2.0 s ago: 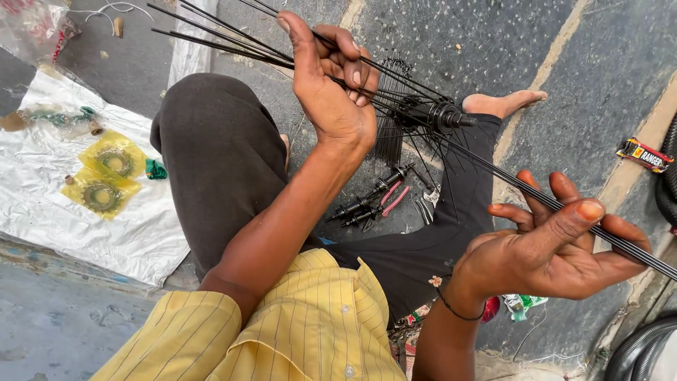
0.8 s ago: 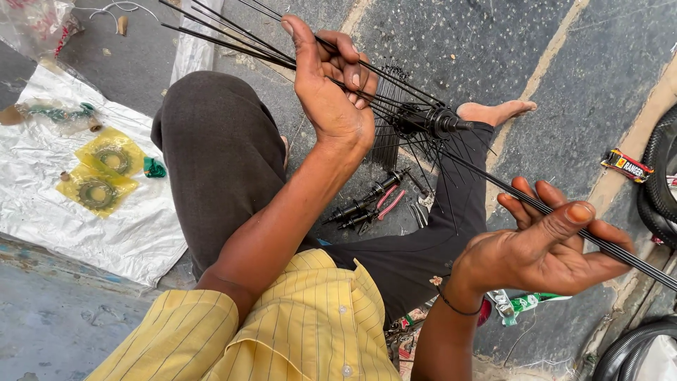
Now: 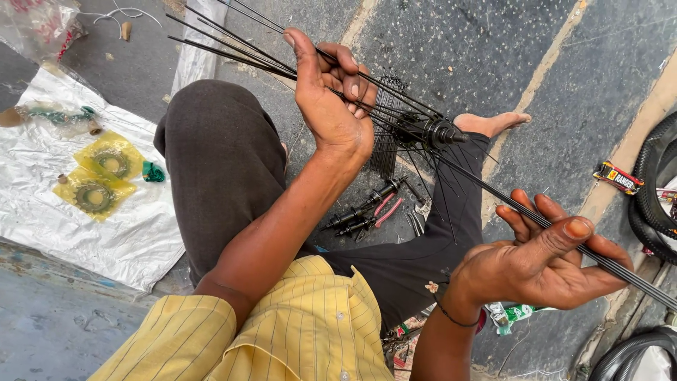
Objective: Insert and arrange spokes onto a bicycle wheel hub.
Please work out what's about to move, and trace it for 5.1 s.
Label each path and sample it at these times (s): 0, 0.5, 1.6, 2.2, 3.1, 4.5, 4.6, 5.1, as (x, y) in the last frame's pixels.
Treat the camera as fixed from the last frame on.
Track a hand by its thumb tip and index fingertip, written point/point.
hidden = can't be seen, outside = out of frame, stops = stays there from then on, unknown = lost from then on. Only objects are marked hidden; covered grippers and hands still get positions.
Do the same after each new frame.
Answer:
black wheel hub threaded with spokes: (425, 130) (423, 139) (420, 134) (419, 144) (415, 143) (432, 162) (430, 159) (421, 153)
left hand: (284, 43)/(343, 71) (293, 42)/(349, 72) (292, 42)/(346, 73) (310, 47)/(359, 78) (303, 46)/(350, 77) (313, 54)/(360, 89) stops
right hand: (589, 218)/(600, 226) (566, 157)/(576, 158) (602, 242)/(585, 223) (350, 239)/(348, 207) (589, 233)/(547, 230) (562, 231)/(581, 236) (553, 218)/(568, 227) (562, 224)/(577, 235)

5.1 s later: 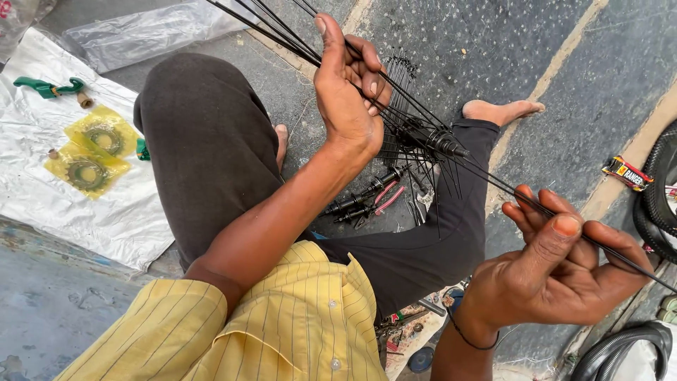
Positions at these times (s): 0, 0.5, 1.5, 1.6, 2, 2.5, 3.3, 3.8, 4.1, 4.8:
black wheel hub threaded with spokes: (426, 138) (426, 138) (421, 151) (421, 158) (428, 175) (428, 132) (425, 134) (459, 165) (449, 149) (418, 132)
left hand: (315, 26)/(365, 67) (317, 28)/(368, 70) (326, 25)/(371, 72) (336, 19)/(379, 75) (591, 68)/(500, 130) (573, 120)/(534, 113) (541, 129)/(509, 118) (527, 155)/(519, 129) (549, 111)/(503, 97) (523, 127)/(513, 95)
right hand: (573, 217)/(589, 229) (538, 172)/(556, 181) (504, 207)/(560, 169) (535, 202)/(566, 171) (456, 96)/(453, 97) (594, 119)/(600, 108) (431, 137)/(425, 123) (617, 169)/(654, 142) (527, 162)/(526, 146) (542, 174)/(546, 175)

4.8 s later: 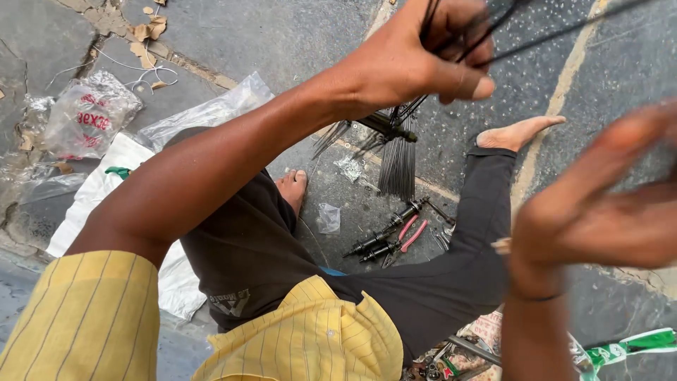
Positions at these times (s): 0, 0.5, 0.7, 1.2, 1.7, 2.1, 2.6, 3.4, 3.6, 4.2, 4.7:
black wheel hub threaded with spokes: (383, 126) (394, 107) (390, 98) (398, 123) (394, 115) (380, 99) (383, 161) (295, 58) (258, 113) (250, 74) hidden
left hand: (488, 96)/(472, 70) (498, 5)/(463, 41) (504, 2)/(474, 37) (515, 99)/(507, 59) outside/(464, 1) outside (507, 88)/(484, 87) unknown
right hand: (528, 143)/(536, 145) (408, 151)/(416, 155) (413, 153)/(423, 156) (622, 91)/(581, 82) (408, 145)/(384, 155) (427, 137)/(431, 134) (546, 132)/(556, 102) (350, 163)/(357, 167) (316, 155)/(328, 158) (324, 109)/(338, 94) (431, 233)/(439, 233)

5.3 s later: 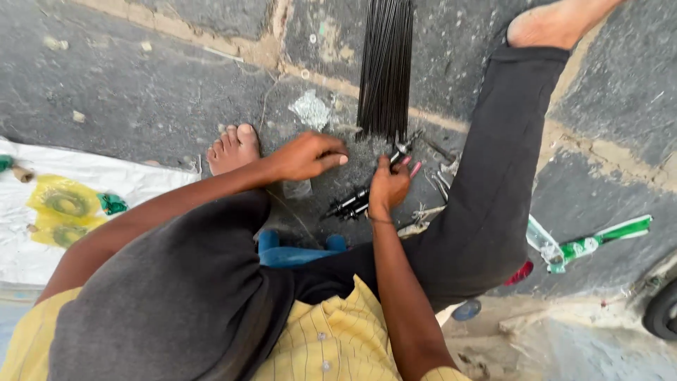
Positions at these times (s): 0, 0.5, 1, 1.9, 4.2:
bare black wheel hub: (394, 161) (299, 154) (288, 141) (270, 145) outside
left hand: (343, 158)/(342, 153) (303, 108)/(328, 136) (284, 112)/(312, 129) (282, 129)/(300, 109) unknown
right hand: (385, 155)/(388, 166) (315, 156)/(327, 146) (323, 138)/(322, 137) (361, 131)/(354, 134) (624, 272)/(584, 246)

